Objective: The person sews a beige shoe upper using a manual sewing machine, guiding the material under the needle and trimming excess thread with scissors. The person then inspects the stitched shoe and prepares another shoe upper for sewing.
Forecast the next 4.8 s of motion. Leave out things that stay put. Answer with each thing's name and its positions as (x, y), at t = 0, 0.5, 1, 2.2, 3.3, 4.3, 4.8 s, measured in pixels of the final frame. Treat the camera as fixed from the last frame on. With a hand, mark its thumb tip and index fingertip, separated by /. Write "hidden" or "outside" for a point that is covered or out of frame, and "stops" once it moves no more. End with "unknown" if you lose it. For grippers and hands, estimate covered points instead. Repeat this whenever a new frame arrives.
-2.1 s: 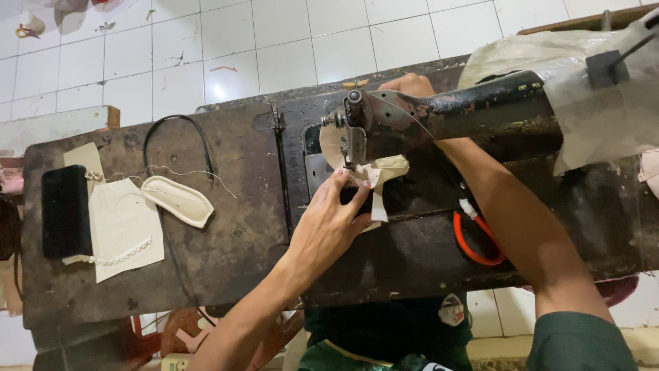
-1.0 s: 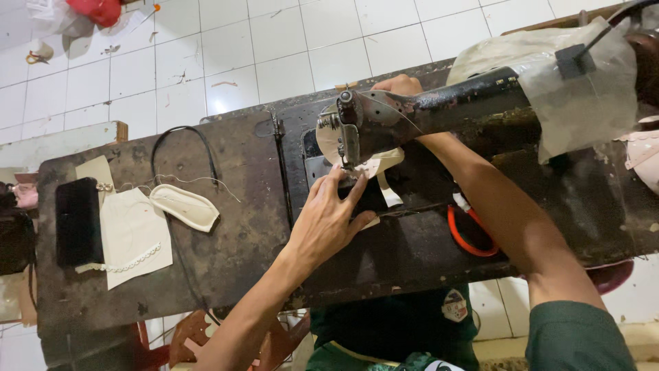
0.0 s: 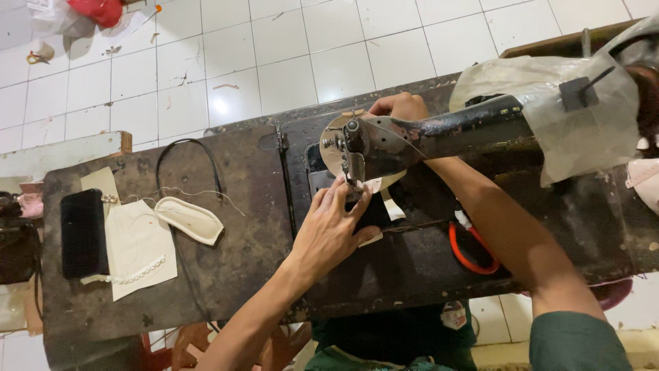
beige shoe upper with strap: (345, 155) (342, 151) (338, 144) (298, 146) (286, 237) (350, 279) (369, 304)
large red-handled scissors: (470, 237) (470, 237) (470, 237) (470, 237) (447, 235) (355, 311) (367, 359)
left hand: (378, 233)/(368, 188) (380, 231)/(368, 186) (338, 179)/(333, 159) (263, 146)/(264, 130) (282, 259)/(258, 237) (321, 291)/(315, 257) (318, 294)/(348, 286)
right hand: (360, 114)/(370, 116) (361, 112)/(371, 117) (361, 102)/(366, 100) (612, 74)/(620, 71) (477, 242)/(495, 208) (382, 276)/(389, 258) (405, 281)/(414, 270)

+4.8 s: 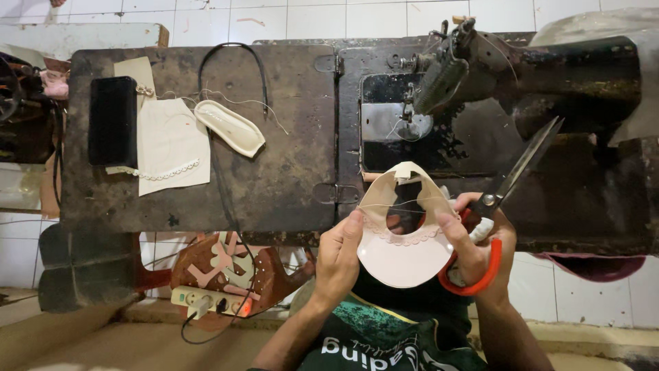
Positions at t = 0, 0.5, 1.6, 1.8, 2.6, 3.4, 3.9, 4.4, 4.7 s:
beige shoe upper with strap: (404, 235) (369, 209) (366, 198) (367, 187) (386, 203) (410, 204) (362, 191) (370, 204) (367, 200)
large red-handled scissors: (486, 222) (455, 265) (457, 281) (445, 288) (436, 290) (474, 246) (445, 285) (445, 290) (470, 275)
left hand: (356, 218)/(382, 218) (349, 197)/(343, 176) (398, 233)/(381, 194) (370, 227)/(371, 198) (368, 235)/(371, 200) (370, 226)/(356, 199) (375, 218)/(373, 207) (383, 232)/(381, 218) (368, 226)/(374, 212)
right hand: (445, 218)/(454, 210) (433, 259)/(423, 242) (446, 270)/(420, 263) (427, 285)/(408, 268) (437, 283)/(399, 271) (411, 230)/(432, 219) (407, 269)/(413, 248) (419, 276)/(406, 261) (441, 254)/(428, 253)

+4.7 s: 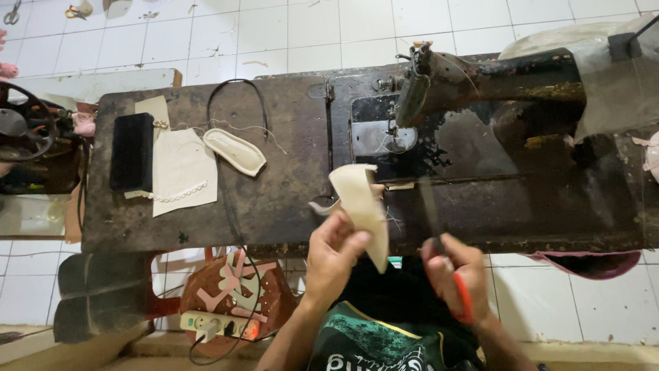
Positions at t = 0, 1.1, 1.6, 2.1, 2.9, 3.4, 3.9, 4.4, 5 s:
beige shoe upper with strap: (361, 209) (394, 252) (391, 265) (392, 246) (388, 252) (364, 209) (381, 205) (412, 198) (391, 180)
large red-handled scissors: (445, 260) (458, 258) (457, 265) (469, 265) (465, 277) (458, 263) (478, 265) (472, 204) (495, 191)
left hand: (364, 233)/(368, 220) (384, 213)/(384, 208) (383, 225)/(386, 218) (374, 206)/(375, 202) (380, 216)/(379, 210) (377, 230)/(381, 214) (349, 194)/(350, 182) (397, 235)/(387, 190) (376, 208)/(403, 187)
right hand: (435, 257)/(426, 260) (430, 264)/(445, 230) (435, 288)/(445, 246) (450, 273)/(451, 260) (472, 262)/(451, 292) (432, 281)/(448, 241) (447, 265)/(456, 242) (438, 197)/(441, 183) (484, 199)/(506, 177)

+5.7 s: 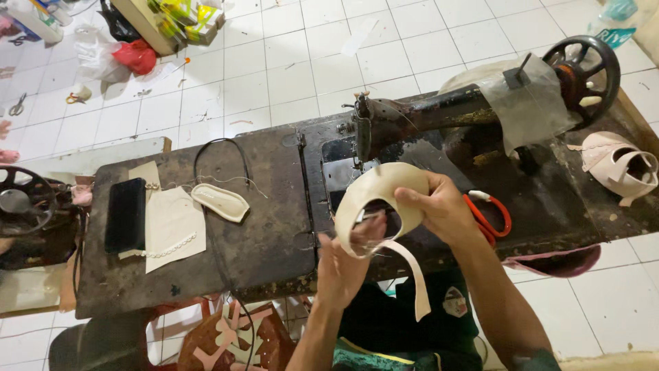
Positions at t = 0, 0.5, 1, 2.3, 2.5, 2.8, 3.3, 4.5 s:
beige shoe upper with strap: (381, 204) (347, 235) (343, 226) (344, 227) (345, 227) (347, 234) (355, 231) (344, 210)
left hand: (330, 239)/(366, 233) (357, 217)/(355, 209) (376, 257)/(383, 242) (331, 240)/(327, 236) (335, 247)/(328, 239) (350, 258)/(340, 249) (353, 254)/(344, 244) (340, 229)/(332, 217)
right hand: (401, 193)/(392, 184) (376, 268)/(367, 249) (371, 238)/(356, 190) (372, 238)/(376, 223) (376, 234)/(384, 219) (371, 235)/(369, 222) (402, 238)/(400, 232) (378, 219)/(387, 197)

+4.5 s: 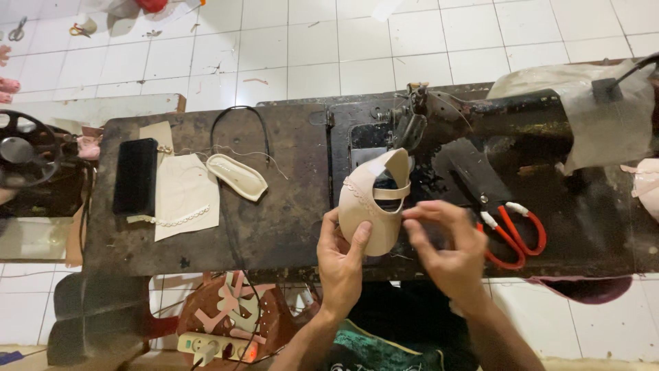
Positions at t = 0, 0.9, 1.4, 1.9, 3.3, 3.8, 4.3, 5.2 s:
beige shoe upper with strap: (373, 204) (379, 199) (370, 216) (372, 204) (345, 200) (351, 218) (352, 218) (290, 179)
left hand: (366, 226)/(358, 209) (379, 232)/(369, 211) (362, 212)/(365, 202) (375, 221)/(380, 214) (360, 220)/(354, 199) (342, 214)/(324, 201) (343, 212)/(323, 200) (285, 217)/(260, 198)
right hand: (410, 221)/(424, 200) (425, 206)/(431, 189) (416, 207)/(410, 200) (393, 221)/(394, 221) (387, 219)/(391, 193) (398, 217)/(398, 203) (399, 217)/(400, 206) (386, 218)/(388, 208)

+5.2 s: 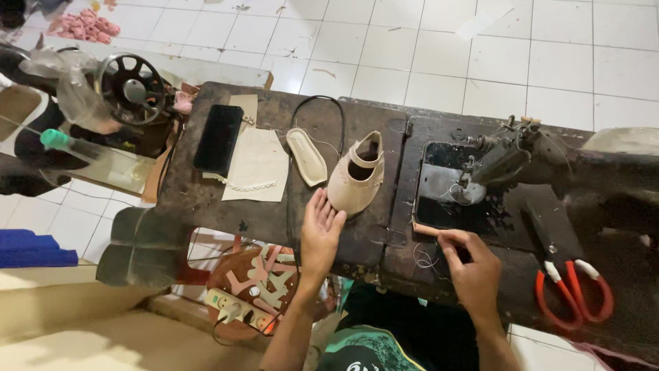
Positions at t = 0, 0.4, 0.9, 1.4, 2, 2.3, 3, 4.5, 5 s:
beige shoe upper with strap: (356, 177) (358, 179) (389, 197) (392, 204) (382, 203) (371, 199) (271, 131) (225, 147) (225, 147)
small cream shoe sole: (307, 157) (307, 157) (307, 157) (307, 157) (307, 157) (307, 157) (307, 157) (264, 150) (260, 131)
left hand: (341, 212)/(322, 188) (343, 199)/(339, 183) (361, 202)/(374, 198) (355, 208)/(382, 204) (343, 199)/(371, 201) (335, 201)/(318, 186) (238, 163)/(240, 156) (280, 153)/(278, 148) (278, 131)/(271, 133)
right hand: (442, 240)/(447, 232) (438, 223)/(445, 205) (429, 186)/(411, 189) (430, 191)/(410, 198) (420, 196)/(401, 196) (411, 212)/(415, 194) (404, 231)/(405, 216) (403, 226)/(402, 217) (404, 225)/(402, 216)

